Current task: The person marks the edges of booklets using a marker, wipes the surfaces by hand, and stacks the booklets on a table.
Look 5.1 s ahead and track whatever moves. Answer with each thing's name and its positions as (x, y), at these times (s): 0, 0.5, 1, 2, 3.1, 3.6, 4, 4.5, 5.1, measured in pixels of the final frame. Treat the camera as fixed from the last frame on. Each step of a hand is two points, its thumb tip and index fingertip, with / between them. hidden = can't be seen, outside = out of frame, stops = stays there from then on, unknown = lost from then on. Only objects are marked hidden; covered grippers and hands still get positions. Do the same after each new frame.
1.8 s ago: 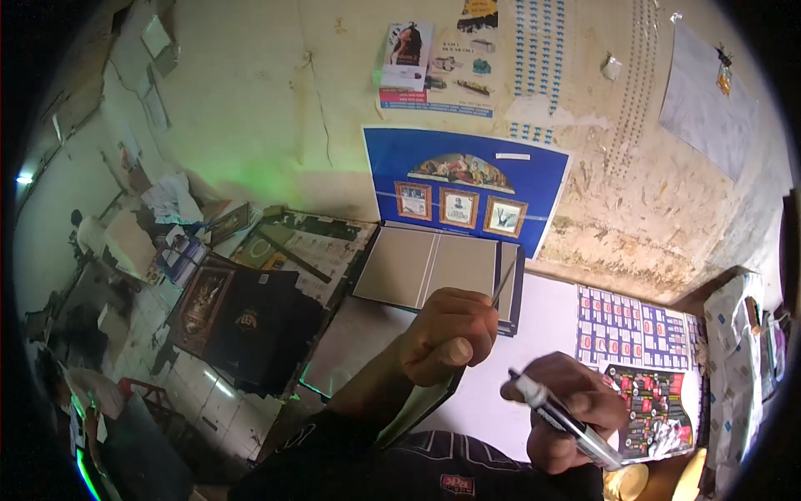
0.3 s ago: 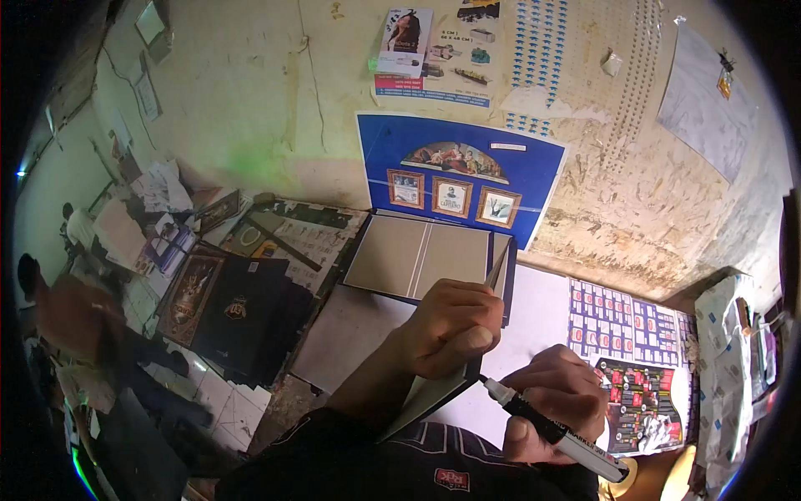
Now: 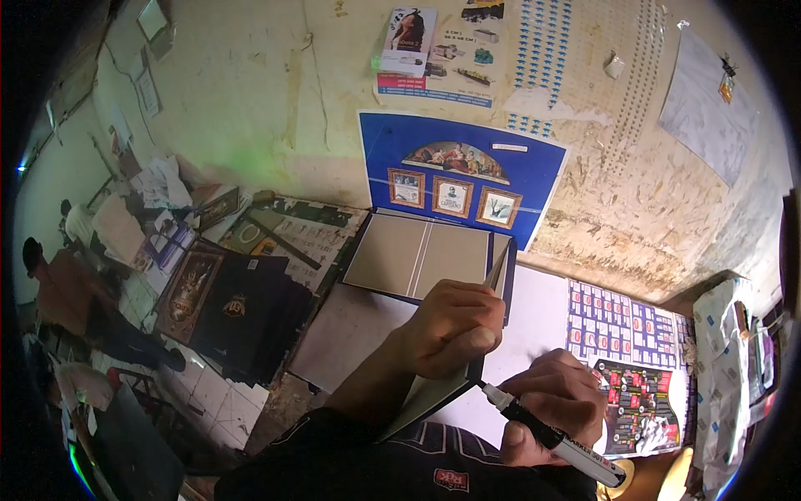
black and white marker: (551, 435) (559, 419) (565, 422) (551, 434) (523, 326) (544, 395) (439, 391) (450, 374) (460, 371)
navy illustrated booklet cover: (454, 381) (457, 382) (459, 382) (461, 381) (368, 283) (453, 386) stops
black cloth: hidden hidden hidden hidden (556, 373) (556, 373) (556, 373) (509, 430) (523, 442)
left hand: (490, 334)/(477, 343) (493, 336)/(480, 343) (494, 337)/(482, 344) (496, 336)/(481, 343) (252, 188)/(274, 203) (332, 383)/(339, 393) (441, 402)/(440, 399) (456, 383)/(456, 378) (463, 382)/(460, 379)
right hand: (487, 431)/(531, 398) (496, 427)/(527, 386) (498, 417)/(528, 389) (493, 419)/(525, 397) (501, 313)/(499, 310) (541, 378)/(540, 366) (489, 402)/(500, 371) (501, 438)/(504, 423) (507, 450)/(517, 444)

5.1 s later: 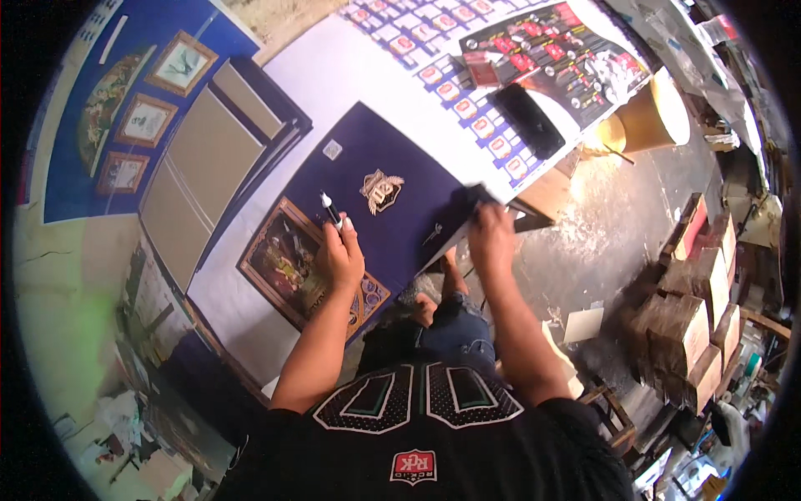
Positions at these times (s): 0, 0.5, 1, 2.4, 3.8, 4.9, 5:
black and white marker: (332, 213) (332, 208) (330, 212) (327, 217) (357, 243) (322, 239) (326, 230)
black cloth: (477, 200) (502, 180) (477, 193) (466, 207) (351, 120) (421, 210) (475, 173)
left hand: (345, 219)/(344, 215) (345, 218)/(343, 216) (346, 218)/(343, 218) (342, 223)/(338, 220) (363, 244)/(355, 238) (339, 237)/(339, 230) (342, 234)/(342, 227)
right hand: (473, 220)/(475, 205) (496, 185)/(501, 173) (475, 209)/(483, 198) (471, 219)/(478, 206) (374, 150)/(365, 115) (439, 223)/(430, 187) (472, 200)/(476, 163)

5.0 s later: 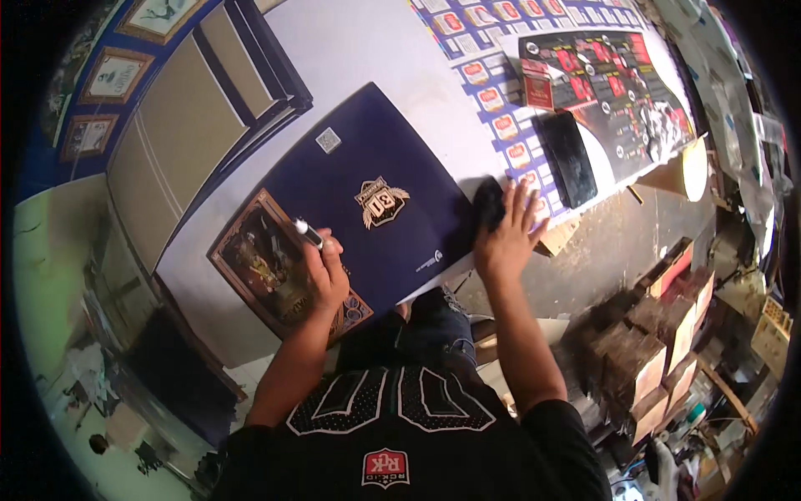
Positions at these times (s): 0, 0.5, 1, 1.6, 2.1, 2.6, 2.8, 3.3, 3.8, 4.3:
black and white marker: (309, 234) (314, 221) (315, 225) (311, 219) (314, 218) (314, 219) (311, 222) (318, 219) (232, 303) (251, 288)
black cloth: (489, 203) (488, 215) (475, 240) (477, 254) (485, 233) (478, 234) (484, 212) (314, 172) (324, 296) (460, 141)
left hand: (327, 243)/(327, 232) (329, 234)/(329, 225) (330, 231)/(329, 224) (327, 228)/(327, 221) (329, 229)/(328, 222) (329, 228)/(328, 221) (329, 228)/(329, 220) (321, 233)/(326, 226) (246, 305)/(254, 297) (263, 294)/(276, 298)
right hand: (476, 225)/(492, 187) (484, 232)/(509, 198) (443, 262)/(458, 235) (478, 262)/(482, 243) (480, 232)/(485, 222) (473, 238)/(477, 231) (474, 219)/(474, 214) (320, 186)/(307, 169) (345, 292)/(329, 279) (442, 151)/(464, 139)

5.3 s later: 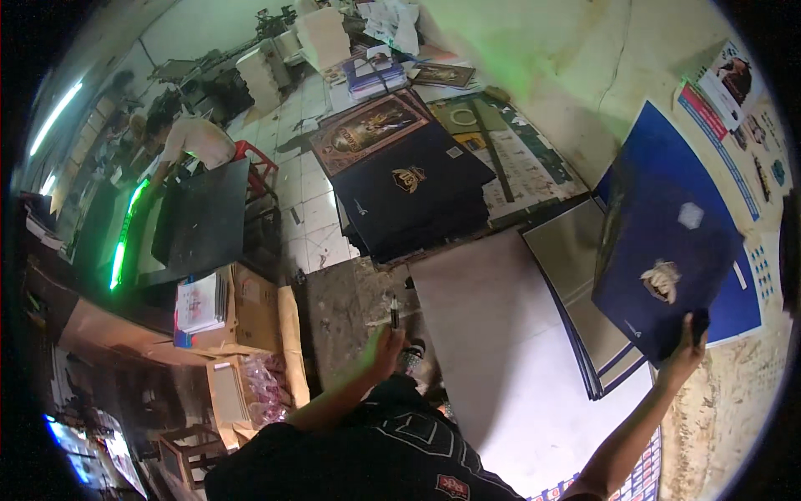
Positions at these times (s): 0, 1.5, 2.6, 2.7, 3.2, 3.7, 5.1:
black and white marker: (394, 313) (290, 218) (524, 393) (528, 396) (523, 408) (517, 400) (520, 388)
navy illustrated booklet cover: (657, 244) (607, 289) stops
navy illustrated booklet cover: (394, 163) (399, 174) (520, 394) stops
black cloth: (700, 326) hidden (498, 458) (564, 463) (541, 468) (571, 421) (568, 441)
left hand: (401, 330)/(402, 332) (304, 216)/(310, 218) (525, 405)/(522, 403) (526, 408)/(525, 407) (523, 419)/(520, 414) (517, 410)/(515, 407) (524, 403)/(523, 403)
right hand: (690, 316)/(693, 309) (437, 251)/(429, 233) (488, 446)/(506, 437) (556, 447)/(574, 439) (532, 454)/(550, 444) (568, 433)/(579, 424) (558, 441)/(581, 434)

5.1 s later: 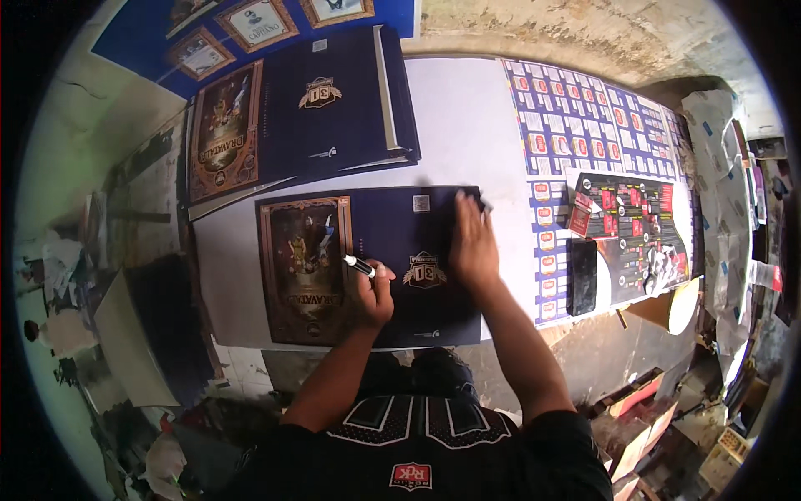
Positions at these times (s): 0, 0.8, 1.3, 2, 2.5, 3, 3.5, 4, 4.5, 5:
black and white marker: (360, 266) (363, 265) (367, 264) (367, 262) (369, 264) (373, 250) (375, 231) (336, 283) (341, 274) (335, 279)
navy illustrated booklet cover: (367, 267) (367, 267) (367, 267) (367, 267) (367, 267) (367, 267) (376, 266) (363, 283) (369, 274) (369, 274)
black cloth: (476, 203) (482, 206) (485, 183) (479, 196) (439, 316) (414, 321) (530, 318) (475, 327) (410, 334) (460, 310)
left hand: (384, 265)/(386, 263) (383, 265)/(386, 267) (385, 263)/(387, 266) (387, 262)/(387, 262) (386, 263)/(387, 263) (393, 257)/(393, 255) (389, 235)/(389, 240) (353, 290)/(352, 288) (356, 280)/(355, 278) (353, 282)/(352, 281)
right hand: (471, 216)/(474, 183) (471, 223)/(471, 186) (473, 204)/(477, 172) (484, 196)/(487, 175) (449, 324)/(448, 300) (413, 349)/(412, 324) (535, 339)/(535, 328) (426, 408)/(441, 402) (412, 346)/(419, 334) (462, 314)/(469, 302)

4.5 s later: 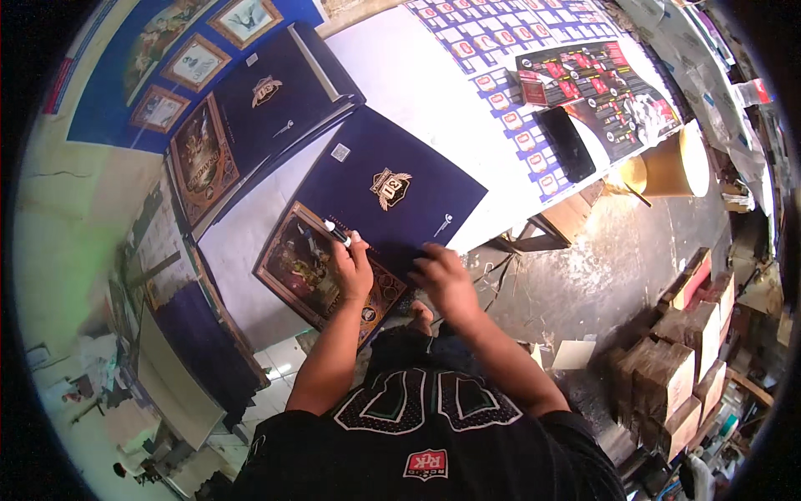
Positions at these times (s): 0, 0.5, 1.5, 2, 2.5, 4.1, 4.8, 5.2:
black and white marker: (338, 234) (334, 241) (340, 238) (311, 352) (344, 333) (317, 349) (307, 354) (397, 309)
navy illustrated booklet cover: (363, 225) (363, 225) (363, 225) (355, 238) stops
black cloth: (423, 263) (461, 221) (434, 225) (419, 217) (352, 177) (446, 221) (506, 151) (506, 151)
left hand: (353, 234)/(353, 235) (351, 236)/(351, 238) (355, 234)/(355, 235) (326, 335)/(329, 338) (359, 333)/(362, 336) (331, 340)/(332, 344) (315, 351)/(316, 346) (406, 352)/(395, 341)
right hand: (430, 275)/(431, 259) (464, 225)/(466, 210) (430, 240)/(428, 231) (431, 221)/(434, 206) (361, 201)/(347, 180) (442, 243)/(429, 220) (471, 196)/(465, 166) (412, 320)/(387, 317)

